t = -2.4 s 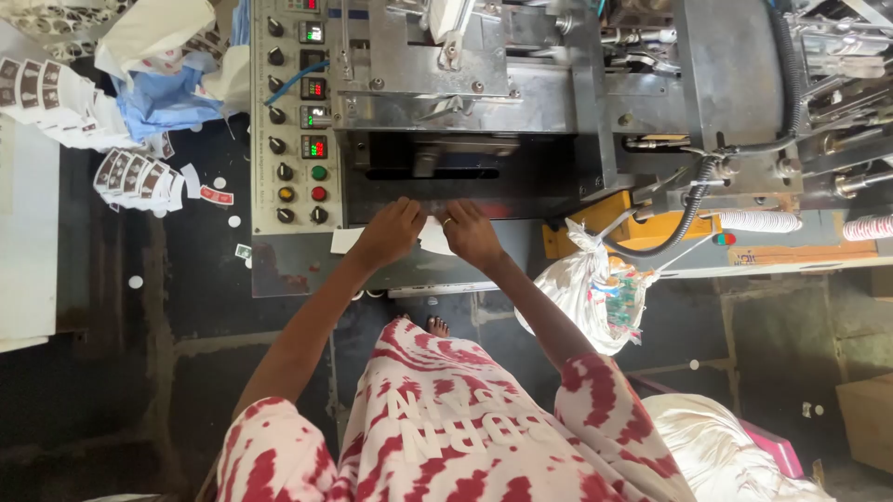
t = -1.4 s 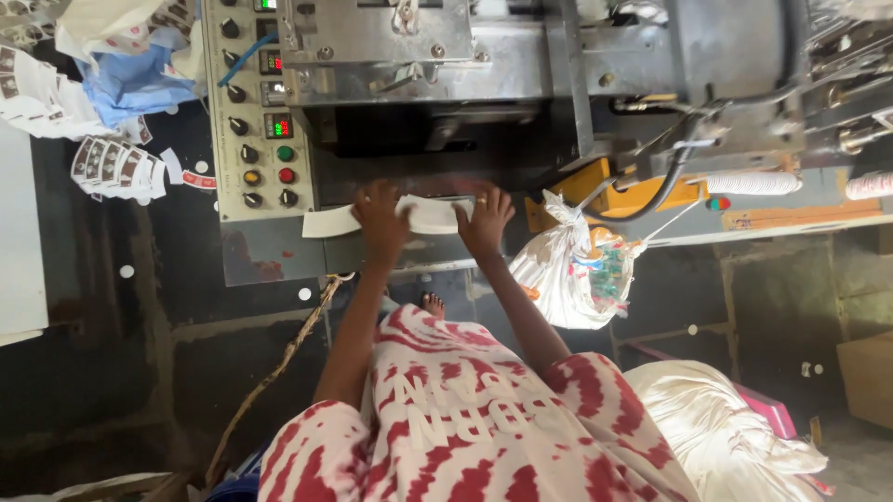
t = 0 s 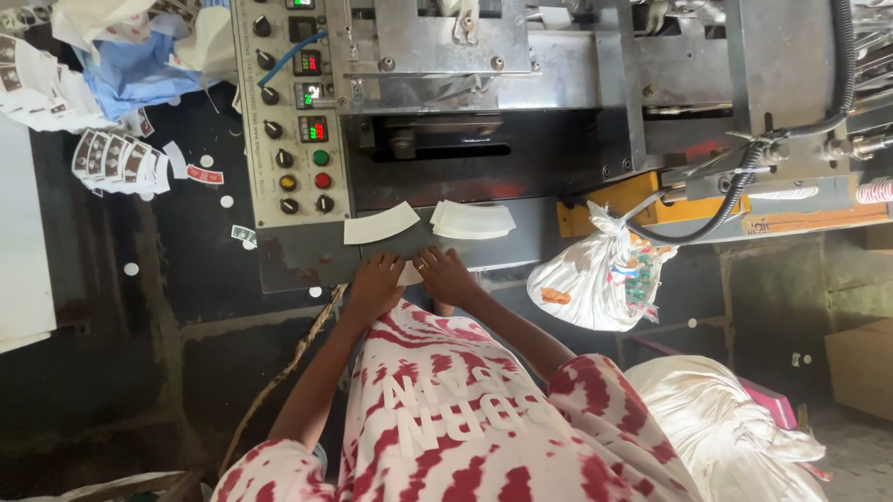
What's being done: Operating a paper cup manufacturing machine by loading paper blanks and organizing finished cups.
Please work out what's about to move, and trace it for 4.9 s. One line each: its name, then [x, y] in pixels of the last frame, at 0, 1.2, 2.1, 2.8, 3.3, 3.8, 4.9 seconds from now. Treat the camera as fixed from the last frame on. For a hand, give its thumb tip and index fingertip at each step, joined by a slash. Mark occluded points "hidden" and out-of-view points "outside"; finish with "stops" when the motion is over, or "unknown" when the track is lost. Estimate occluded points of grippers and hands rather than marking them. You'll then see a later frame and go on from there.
left hand: [400, 289]/[401, 263] [401, 293]/[401, 264] [405, 244]/[415, 216] [421, 260]/[431, 229] [456, 207]/[452, 196] [374, 226]/[363, 208] [391, 285]/[394, 264]
right hand: [428, 284]/[416, 258] [424, 288]/[414, 261] [443, 234]/[437, 216] [461, 254]/[485, 202] [481, 209]/[490, 196] [402, 222]/[403, 218] [413, 278]/[405, 257]

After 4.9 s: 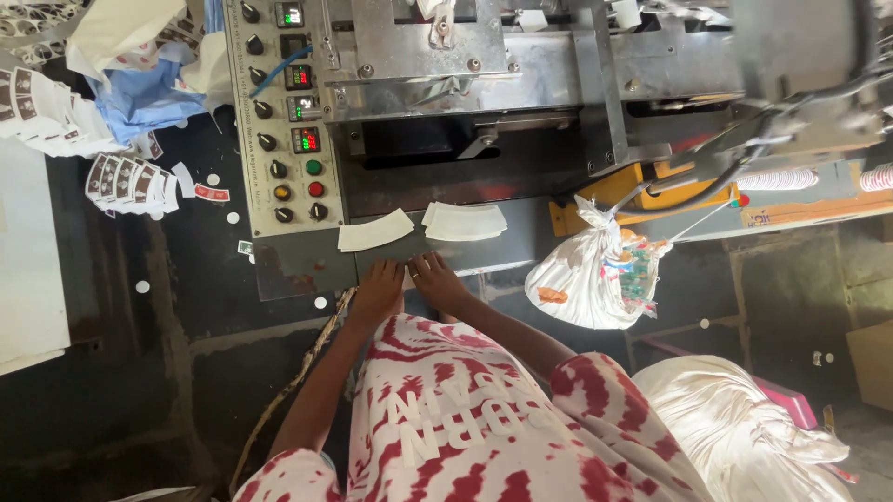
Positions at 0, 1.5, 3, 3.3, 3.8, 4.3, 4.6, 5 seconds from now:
thick stack of white paper cup blanks: [465, 222] [474, 205] [457, 244] [463, 229] [462, 230] [456, 240] [450, 289] [467, 205]
left hand: [399, 289]/[400, 268] [445, 207]/[440, 180] [439, 263]/[441, 226] [440, 245]/[442, 211] [440, 248]/[433, 209] [426, 253]/[438, 220] [430, 273]/[462, 232] [477, 245]/[466, 211]
right hand: [420, 281]/[412, 260] [489, 210]/[486, 210] [474, 264]/[471, 227] [480, 245]/[484, 211] [476, 252]/[498, 211] [471, 260]/[483, 222] [475, 293]/[475, 260] [471, 232]/[488, 224]

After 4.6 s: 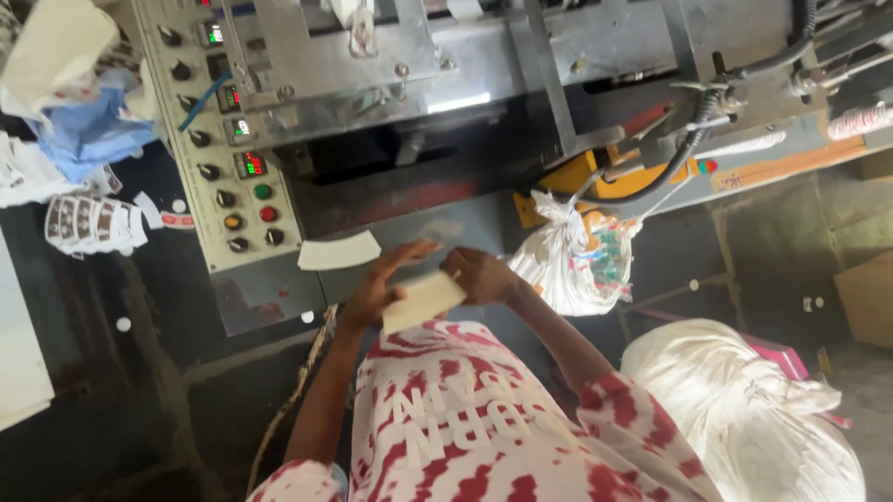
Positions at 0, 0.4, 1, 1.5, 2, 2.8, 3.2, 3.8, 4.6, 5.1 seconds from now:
thick stack of white paper cup blanks: [423, 300] [431, 213] [408, 281] [348, 345] [412, 271] [444, 224] [441, 230] [437, 232] [437, 219] hidden
left hand: [390, 293]/[421, 245] [438, 257]/[422, 223] [389, 225]/[444, 242] [404, 256]/[470, 275] [371, 240]/[422, 241] [442, 248]/[434, 200] [422, 252]/[415, 210] [403, 258]/[406, 214] [401, 224]/[391, 189] [421, 291]/[428, 278]
right hand: [448, 301]/[443, 268] [438, 239]/[454, 228] [403, 336]/[422, 301] [391, 381]/[390, 335] [420, 283]/[429, 261] [448, 246]/[461, 221] [460, 245]/[469, 206] [459, 247]/[472, 212] [482, 254]/[483, 221] unknown

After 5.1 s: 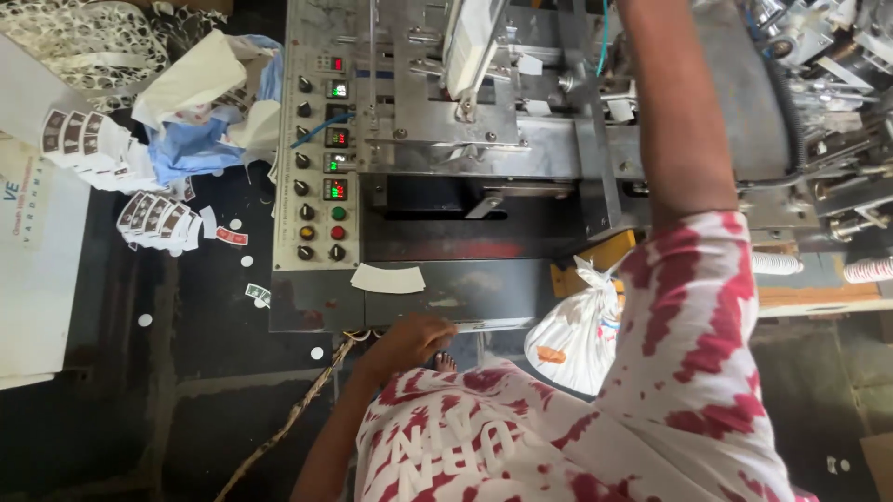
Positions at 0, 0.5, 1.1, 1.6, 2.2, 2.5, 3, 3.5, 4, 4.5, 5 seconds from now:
thin stack of white paper cup blanks: [388, 279] [388, 279] [388, 279] [382, 286] [397, 306] [398, 313] [397, 305] [387, 276] [380, 274] stops
small bunch of white paper cup blanks: hidden hidden hidden hidden hidden hidden hidden hidden [415, 317] [429, 261] [465, 269]
left hand: [446, 341]/[454, 330] [410, 333]/[414, 326] [423, 350]/[425, 342] [374, 294]/[380, 275] [388, 324]/[392, 296] [388, 331]/[396, 307] [390, 322]/[391, 300] [381, 298]/[377, 270] [403, 329]/[409, 308] [414, 271]/[419, 259] [453, 273]/[441, 245]

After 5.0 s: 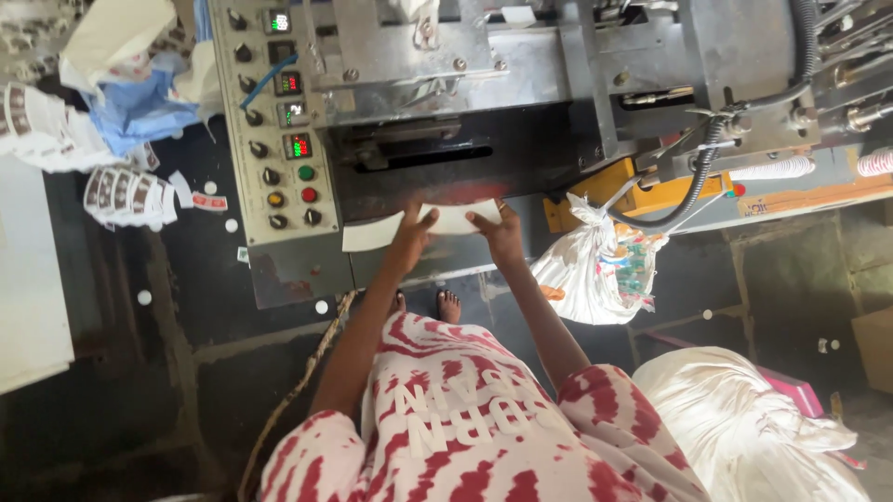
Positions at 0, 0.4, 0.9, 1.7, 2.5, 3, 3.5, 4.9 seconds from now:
thin stack of white paper cup blanks: [371, 234] [371, 234] [373, 275] [397, 262] [441, 226] [458, 223] [448, 258] hidden
left hand: [447, 223]/[430, 193] [439, 236]/[431, 203] [377, 295]/[379, 269] [391, 276]/[395, 252] [415, 249]/[419, 226] [439, 223]/[443, 202] [430, 277]/[432, 245] [375, 277]/[380, 263]
right hand: [468, 215]/[474, 205] [462, 223]/[472, 206] [399, 288]/[390, 269] [424, 267]/[413, 249] [445, 228]/[454, 207] [463, 216]/[472, 204] [461, 273]/[446, 245] unknown

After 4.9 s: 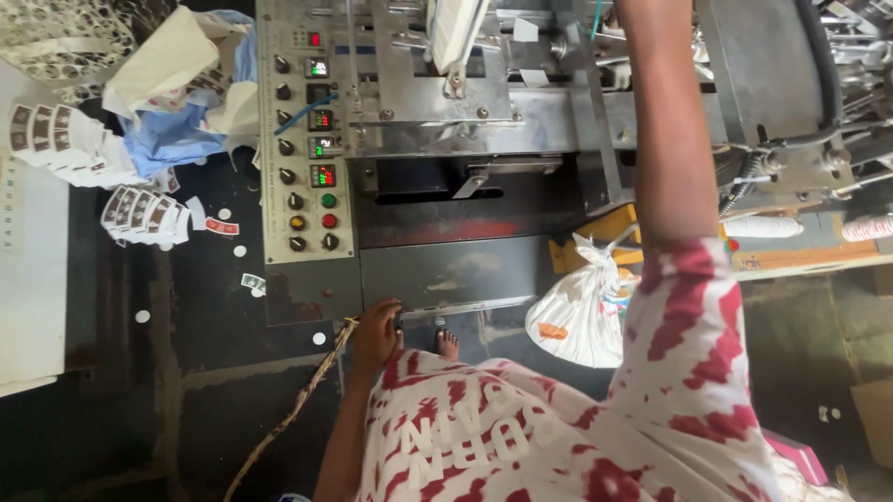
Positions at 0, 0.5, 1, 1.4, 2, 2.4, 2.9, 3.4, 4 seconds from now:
left hand: [388, 318]/[394, 304] [399, 324]/[399, 320] [405, 327]/[405, 320] [419, 363]/[419, 355] [578, 389]/[576, 381] [687, 376]/[679, 367] [683, 322]/[676, 314] [692, 309]/[686, 292] outside

